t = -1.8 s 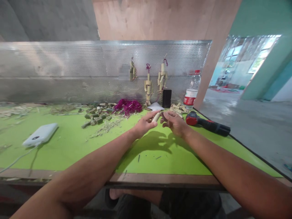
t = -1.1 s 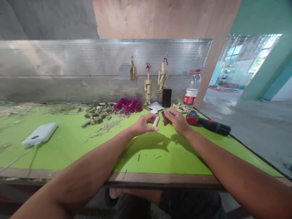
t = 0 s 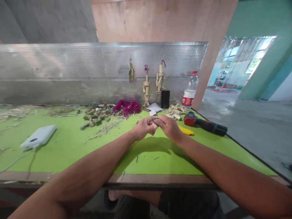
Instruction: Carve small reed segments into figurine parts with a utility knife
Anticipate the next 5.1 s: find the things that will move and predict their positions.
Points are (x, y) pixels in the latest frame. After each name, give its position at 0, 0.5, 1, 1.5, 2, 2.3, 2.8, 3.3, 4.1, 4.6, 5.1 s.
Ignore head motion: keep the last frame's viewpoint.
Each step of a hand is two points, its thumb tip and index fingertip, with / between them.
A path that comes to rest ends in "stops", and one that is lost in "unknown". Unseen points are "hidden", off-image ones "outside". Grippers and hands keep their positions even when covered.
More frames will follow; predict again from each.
short pale reed segment: (154, 122) (153, 120) (154, 122) (157, 120) (155, 120) (156, 120) (155, 119) (155, 120) (153, 118) (156, 118) (148, 119)
small brown sandpaper piece: (156, 119) (157, 116) (158, 118) (165, 113) (159, 116) (159, 117) (159, 117) (158, 117) (162, 115) (160, 117) (161, 131)
yellow utility knife: (185, 131) (185, 131) (185, 131) (185, 131) (185, 131) (185, 131) (185, 131) (185, 131) (185, 131) (185, 131) (172, 125)
left hand: (159, 127)/(159, 123) (157, 120)/(157, 122) (158, 124)/(159, 120) (160, 124)/(161, 115) (160, 124)/(161, 121) (159, 119)/(159, 124) (160, 120)/(159, 121) (162, 121)/(160, 124) (160, 122)/(155, 121) (159, 121)/(158, 123) (149, 115)/(151, 119)
right hand: (156, 119)/(161, 125) (157, 116)/(162, 123) (157, 117)/(162, 124) (167, 110)/(168, 118) (158, 117)/(163, 123) (158, 117)/(162, 124) (159, 118)/(164, 125) (159, 116)/(164, 123) (164, 112)/(168, 120) (162, 114)/(166, 122) (166, 117)/(169, 122)

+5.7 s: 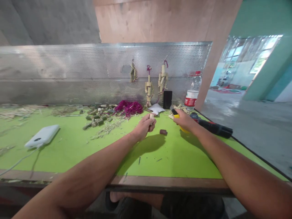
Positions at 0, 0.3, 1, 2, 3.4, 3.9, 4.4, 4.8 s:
short pale reed segment: (152, 117) (155, 118) (156, 119) stops
yellow utility knife: (179, 121) (165, 124) stops
left hand: (155, 119)/(157, 116) (156, 125)/(159, 118) (160, 121)/(160, 122) stops
right hand: (174, 119)/(172, 116) (160, 125)/(161, 125) stops

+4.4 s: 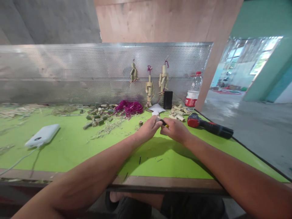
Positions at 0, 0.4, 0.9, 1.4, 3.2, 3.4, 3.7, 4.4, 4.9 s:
short pale reed segment: (158, 120) (158, 119) (158, 119) (158, 120) hidden hidden (147, 123) (154, 121) (155, 119)
small brown sandpaper piece: hidden hidden hidden hidden (164, 131) (164, 131) (165, 133) (164, 121) (163, 121)
yellow utility knife: (166, 124) (166, 124) (166, 125) (166, 125) (195, 130) stops
left hand: (162, 121)/(159, 124) (161, 121)/(160, 123) (161, 121)/(159, 123) (162, 121)/(161, 121) (153, 120)/(153, 125) (152, 117)/(153, 121) (148, 114)/(153, 118) (155, 123)/(158, 118) (161, 122)/(159, 122)

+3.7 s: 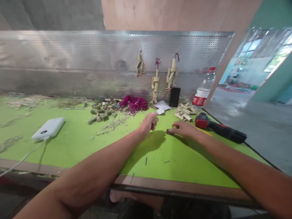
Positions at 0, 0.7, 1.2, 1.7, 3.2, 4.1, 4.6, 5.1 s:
short pale reed segment: (154, 122) (161, 120) (162, 117) (162, 116) (162, 118) (162, 118) (166, 119) (164, 119)
small brown sandpaper piece: (170, 132) (171, 121) (170, 121) (169, 118) (171, 116) (171, 116) (170, 119) (171, 118)
left hand: (155, 113)/(160, 116) (163, 122)/(165, 117) (168, 122)/(166, 121) (169, 123)/(167, 117) (172, 119)/(165, 121) (172, 119)/(164, 120) (173, 120)/(172, 124) (175, 120)/(170, 123)
right hand: (169, 129)/(172, 128) (172, 123)/(175, 123) (169, 115)/(170, 114) (171, 116)/(171, 122) (174, 114)/(176, 123) (174, 114)/(176, 123) (171, 117)/(173, 126) (171, 116)/(174, 125)

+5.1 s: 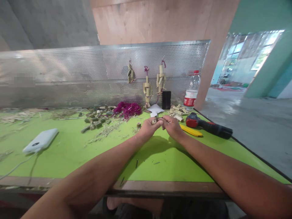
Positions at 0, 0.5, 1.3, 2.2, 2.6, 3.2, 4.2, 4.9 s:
left hand: (164, 122)/(161, 125) (159, 118)/(160, 122) (161, 119)/(163, 127) (158, 119)/(158, 123) (158, 117)/(160, 125) (161, 118)/(161, 127) (159, 123)/(160, 124) (161, 118)/(162, 127)
right hand: (160, 118)/(164, 126) (166, 113)/(169, 122) (160, 118)/(164, 127) (165, 114)/(168, 123) (161, 117)/(164, 125) stops

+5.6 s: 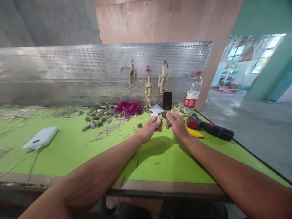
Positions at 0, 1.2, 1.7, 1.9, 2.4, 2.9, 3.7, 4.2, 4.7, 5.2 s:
left hand: (162, 119)/(161, 124) (163, 119)/(156, 125) (163, 120)/(162, 124) (164, 120)/(162, 125) (164, 122)/(156, 123) (159, 117)/(162, 122) (162, 117)/(163, 124) (162, 118)/(159, 126) (155, 115)/(157, 120) (159, 118)/(160, 120)
right hand: (168, 113)/(170, 122) (162, 117)/(165, 127) (162, 118)/(165, 128) (162, 118)/(165, 128) (164, 116)/(167, 125) (168, 113)/(170, 122) (162, 118)/(165, 128) (162, 117)/(165, 128) (170, 111)/(172, 120) (165, 115)/(168, 124)

